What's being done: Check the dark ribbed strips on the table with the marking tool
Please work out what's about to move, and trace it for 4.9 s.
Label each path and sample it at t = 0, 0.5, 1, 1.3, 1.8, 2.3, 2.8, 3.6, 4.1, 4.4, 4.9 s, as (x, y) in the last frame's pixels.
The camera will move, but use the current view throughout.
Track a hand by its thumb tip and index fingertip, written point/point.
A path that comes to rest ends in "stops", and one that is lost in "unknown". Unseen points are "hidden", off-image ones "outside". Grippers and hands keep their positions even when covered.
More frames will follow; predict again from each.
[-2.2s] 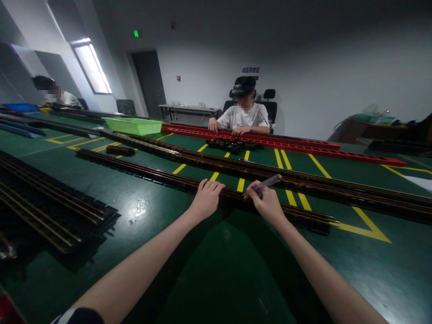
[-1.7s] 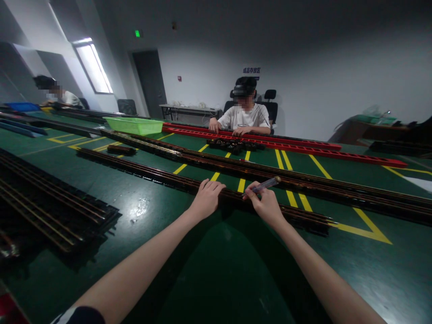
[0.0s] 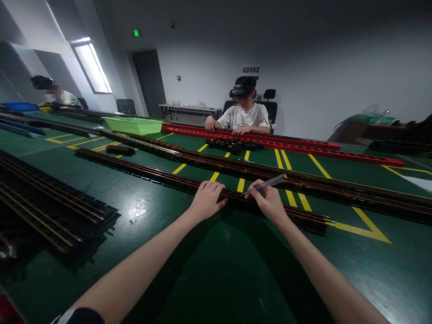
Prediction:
long dark ribbed strip: (189, 185) (188, 185) (186, 184) (184, 184) (184, 184) (184, 184) (182, 183) stops
left hand: (227, 198)/(225, 190) (225, 198)/(224, 189) (221, 195)/(225, 187) (218, 194)/(224, 187) (218, 194)/(225, 189) (219, 194)/(223, 190) (219, 192)/(223, 188) (211, 192)/(221, 186) (217, 195)/(226, 187) (227, 198)/(226, 188) (226, 197)/(224, 189)

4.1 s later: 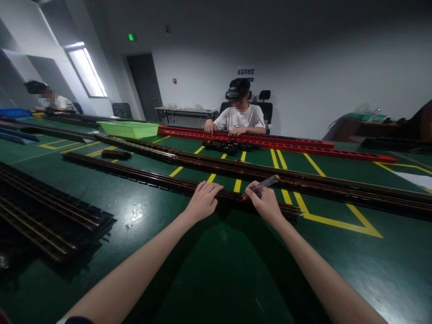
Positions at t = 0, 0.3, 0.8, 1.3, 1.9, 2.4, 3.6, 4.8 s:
long dark ribbed strip: (177, 185) (176, 185) (176, 185) (174, 185) (173, 184) (171, 184) (170, 183) (167, 183)
left hand: (214, 197)/(223, 188) (223, 200)/(222, 189) (222, 198)/(221, 190) (218, 195)/(221, 188) (216, 195)/(221, 191) (213, 195)/(220, 189) (225, 199)/(221, 191) (216, 195)/(222, 188)

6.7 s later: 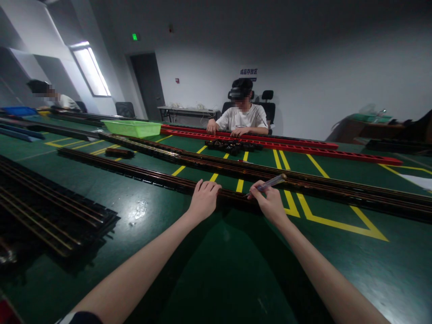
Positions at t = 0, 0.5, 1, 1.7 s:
left hand: (214, 193)/(221, 189) (215, 195)/(225, 188) (228, 200)/(224, 190) (224, 197)/(222, 189)

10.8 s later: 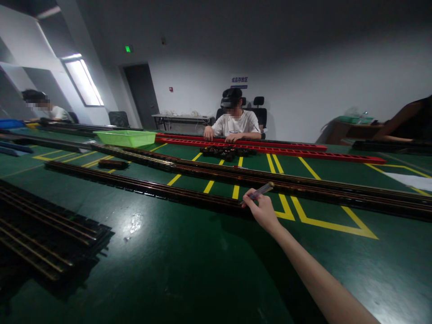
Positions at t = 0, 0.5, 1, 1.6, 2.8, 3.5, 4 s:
gray marking pen: (259, 193) (259, 192) (260, 192) (265, 195) (275, 200) (274, 201) (279, 201)
right hand: (244, 195)/(244, 203) (244, 195)/(244, 203) (245, 195)/(245, 202) (249, 196)/(248, 205) (254, 200)/(257, 204) (252, 201)/(256, 207) (255, 199)/(256, 207)

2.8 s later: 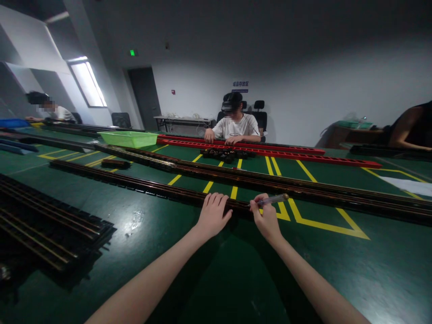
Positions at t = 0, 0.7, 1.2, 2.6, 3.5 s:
gray marking pen: (271, 200) (270, 201) (275, 201) (291, 200) (263, 214)
left hand: (231, 209)/(228, 199) (233, 209)/(227, 199) (233, 209)/(227, 199) (213, 196)/(217, 193) unknown
right hand: (251, 200)/(253, 204) (249, 201)/(252, 207) (252, 199)/(252, 207) (270, 198)/(268, 205) (253, 200)/(250, 198)

